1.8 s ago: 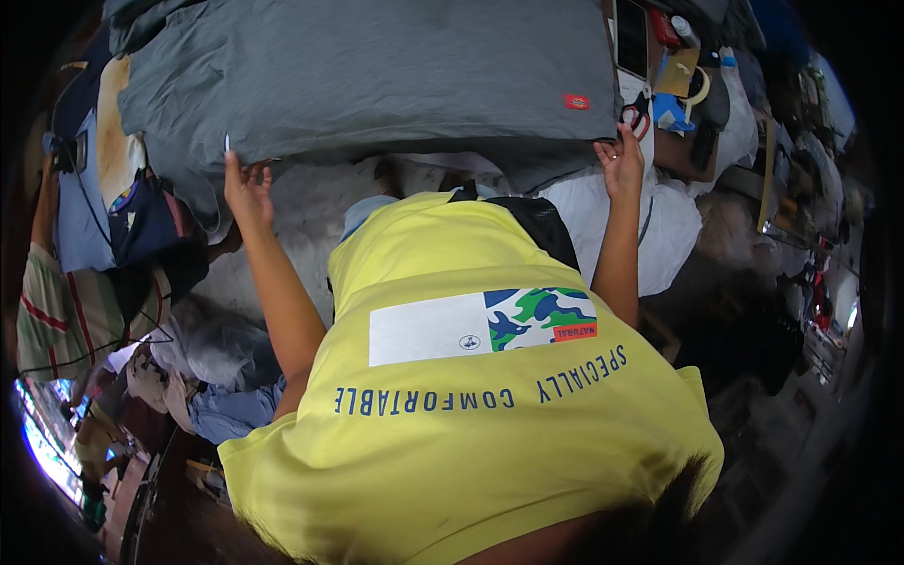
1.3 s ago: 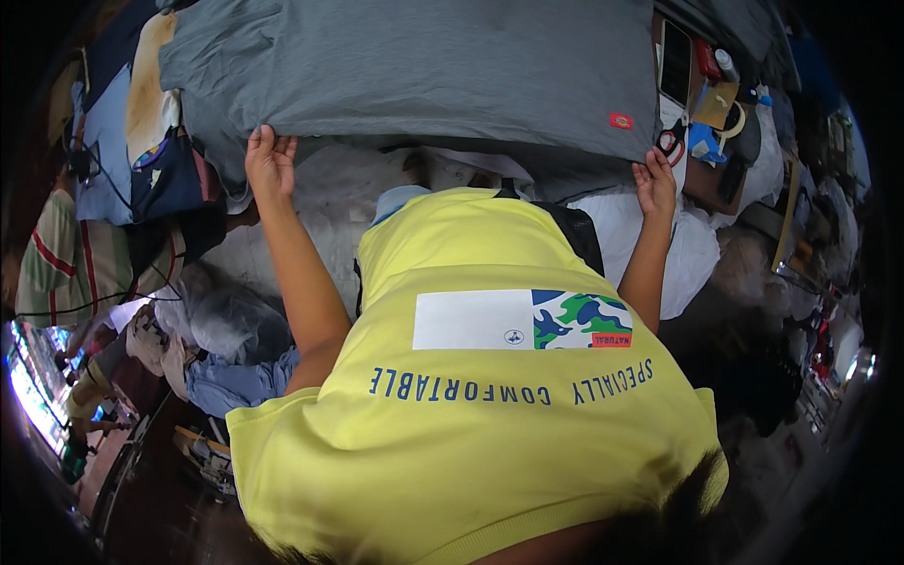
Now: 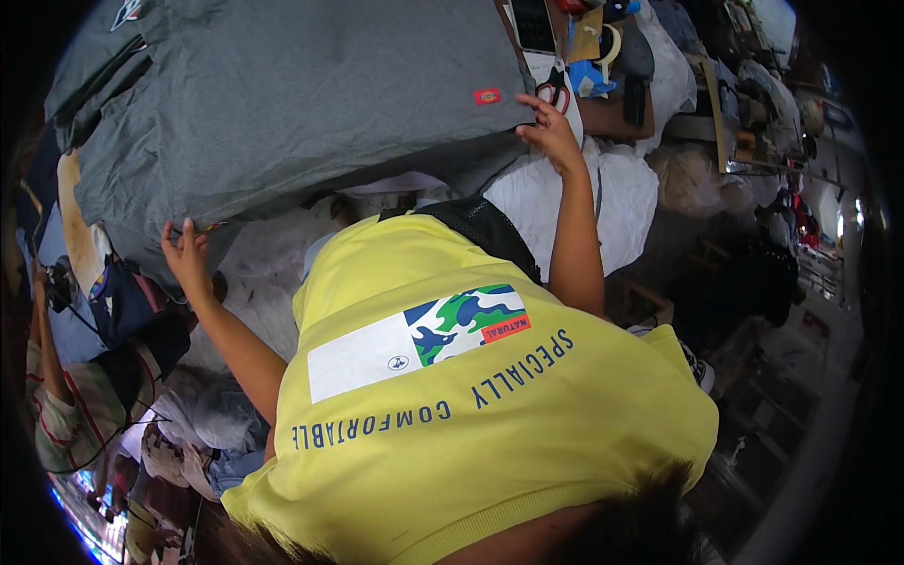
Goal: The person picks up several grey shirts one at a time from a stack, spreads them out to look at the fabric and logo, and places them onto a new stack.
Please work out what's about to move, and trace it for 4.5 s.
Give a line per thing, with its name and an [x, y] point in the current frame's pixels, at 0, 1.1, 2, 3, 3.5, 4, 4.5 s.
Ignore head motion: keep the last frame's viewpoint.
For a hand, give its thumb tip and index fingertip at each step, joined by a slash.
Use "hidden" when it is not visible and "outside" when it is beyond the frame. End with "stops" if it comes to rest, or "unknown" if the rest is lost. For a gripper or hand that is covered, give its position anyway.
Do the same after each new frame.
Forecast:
grey Dickies logo T-shirt: [332, 88] [317, 75] [299, 78] [318, 56] [334, 82] [358, 134] [328, 105]
left hand: [189, 222]/[175, 221] [205, 179]/[200, 161] [168, 177]/[167, 176] [158, 188]/[138, 178] [212, 261]/[209, 252] [277, 279]/[275, 271] [189, 197]/[183, 206]
right hand: [521, 130]/[519, 103] [509, 63]/[518, 58] [519, 57]/[525, 62] [518, 67]/[520, 62] [533, 146]/[533, 140] [507, 229]/[504, 226] [510, 107]/[521, 103]

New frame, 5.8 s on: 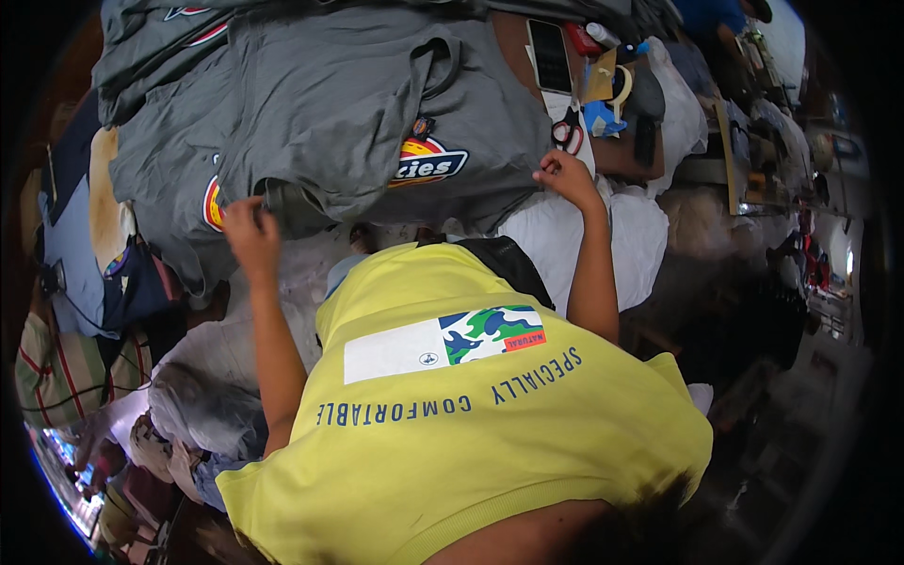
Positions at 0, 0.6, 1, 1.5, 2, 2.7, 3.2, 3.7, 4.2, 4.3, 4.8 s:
grey Dickies logo T-shirt: [374, 141] [370, 136] [390, 190] [360, 236] [407, 241] [393, 141] [390, 154] stops
left hand: [265, 213]/[256, 203] [254, 208]/[266, 193] [180, 308]/[208, 240] [214, 258]/[231, 230] [229, 285]/[251, 251] [224, 51]/[252, 45] [257, 44]/[269, 57] [272, 238]/[271, 227] [287, 242]/[283, 229] [279, 243]/[273, 231] [252, 258]/[243, 252]
right hand: [536, 173]/[544, 165] [492, 56]/[462, 69] [619, 171]/[541, 122] [513, 241]/[460, 219] [609, 244]/[569, 210] [529, 20]/[508, 19] [495, 17]/[479, 22] [560, 187]/[553, 176] [534, 194]/[535, 192] [538, 195]/[539, 194] [556, 198]/[556, 194]

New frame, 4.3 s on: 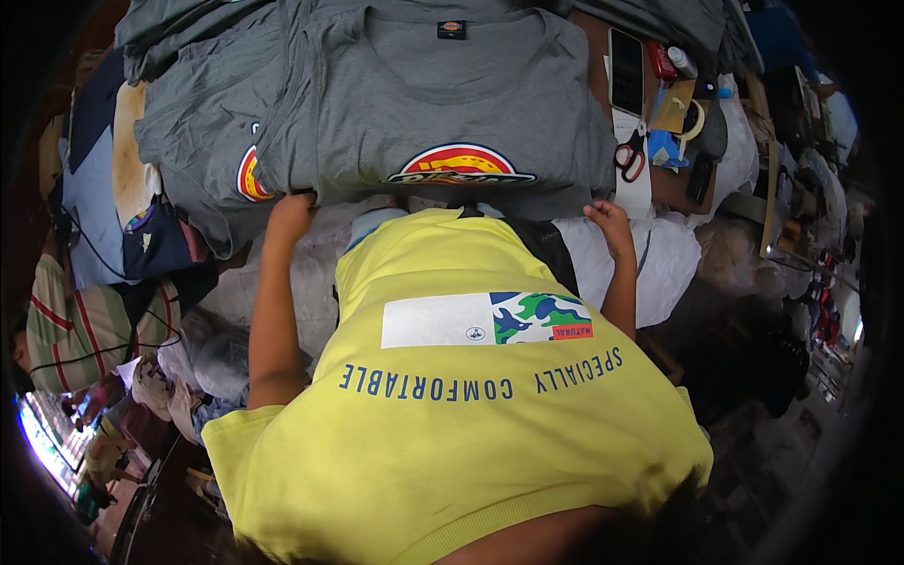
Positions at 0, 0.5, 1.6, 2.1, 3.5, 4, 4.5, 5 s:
left hand: [316, 213]/[311, 200] [287, 229]/[278, 223] [367, 42]/[349, 11] [353, 22]/[342, 14] [337, 11]/outside [375, 93]/[360, 57] [358, 20]/outside unknown
right hand: [586, 210]/[587, 208] [604, 219]/[604, 214] [531, 61]/[541, 33] [544, 32]/[553, 23] [546, 24]/[554, 18] [518, 99]/[519, 68] [545, 35]/[543, 14] [537, 17]/[546, 13]

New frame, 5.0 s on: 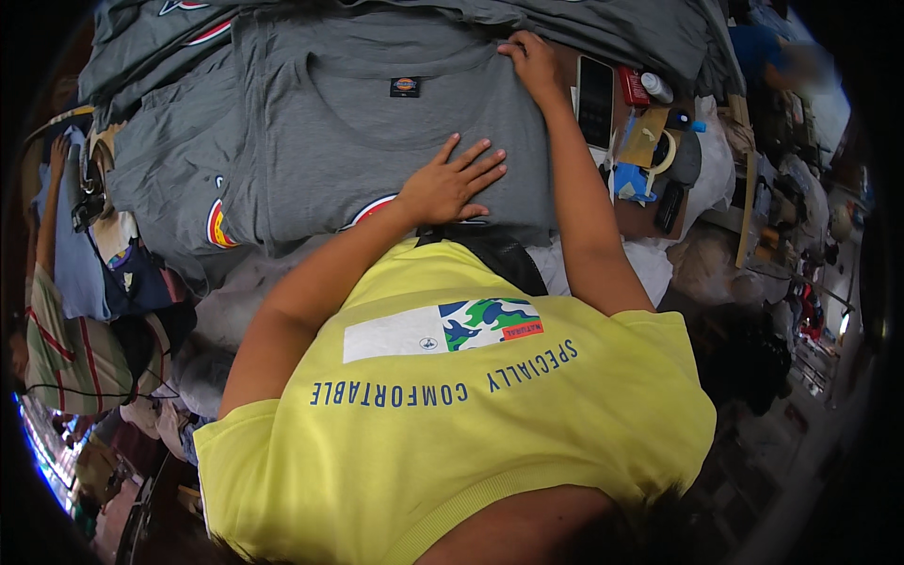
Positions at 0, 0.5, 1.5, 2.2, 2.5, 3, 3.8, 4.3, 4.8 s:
grey Dickies logo T-shirt: [403, 169] [403, 165] [409, 163] [402, 157] [402, 156] [408, 154] [405, 170] [399, 189] [410, 171]
right hand: [502, 47]/[512, 42] [505, 36]/[517, 33] [499, 43]/[519, 36] [501, 36]/[512, 32] [503, 26]/[512, 21] [501, 34]/[517, 27] [568, 45]/[580, 54] [567, 54]/[576, 57] [516, 53]/[539, 44]

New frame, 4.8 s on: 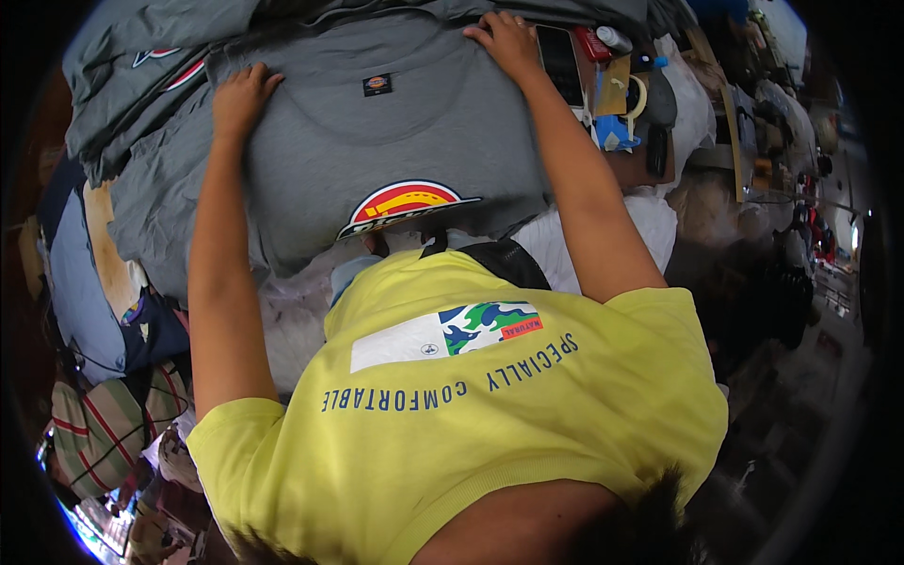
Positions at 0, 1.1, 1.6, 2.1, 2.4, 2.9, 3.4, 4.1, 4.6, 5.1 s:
grey Dickies logo T-shirt: [398, 167] [429, 165] [422, 168] [417, 167] [413, 165] [406, 165] [372, 167] [350, 187] [358, 187] [357, 182]
left hand: [280, 75]/[262, 72] [484, 54]/[487, 34] [384, 79]/[397, 76] [393, 95]/[398, 71] [398, 95]/[407, 64] [470, 93]/[467, 52] [274, 268]/[259, 258] [328, 291]/[322, 287] [342, 301]/[337, 299] [286, 294]/[273, 297]
right hand: [471, 35]/[490, 22] [528, 228]/[534, 221] [521, 239]/[530, 231] [522, 236]/[532, 228] [523, 229]/[534, 225] [536, 214]/[547, 205] [444, 170]/[458, 177] [337, 75]/[326, 66] [358, 78]/[350, 61] [316, 59]/[305, 42]

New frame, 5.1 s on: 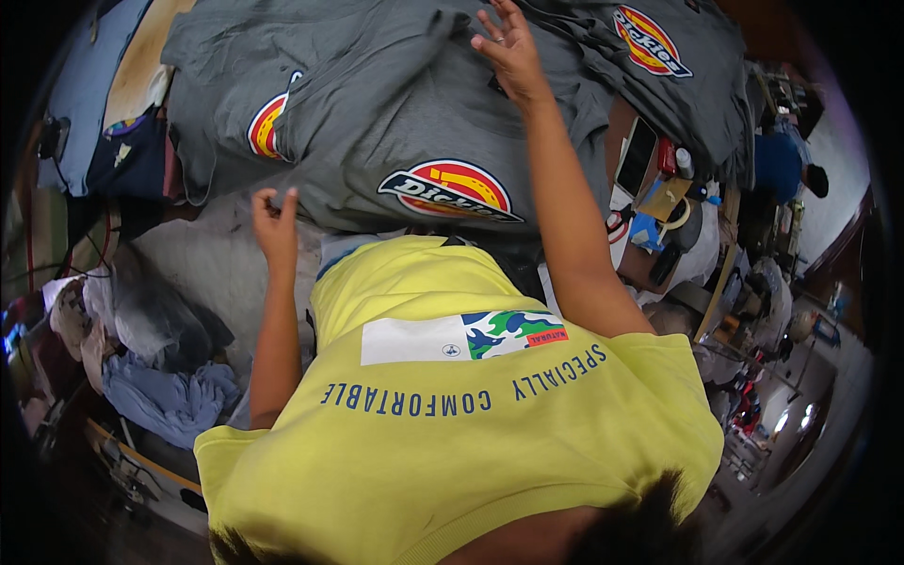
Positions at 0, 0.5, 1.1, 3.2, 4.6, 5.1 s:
grey Dickies logo T-shirt: [445, 141] [468, 144] [468, 157] hidden [540, 163] [493, 128]
left hand: [297, 199]/[282, 195] [423, 19]/outside [343, 130]/[381, 116] unknown
right hand: [496, 22]/[497, 3] [591, 102]/[601, 95] [557, 215]/[557, 206] unknown

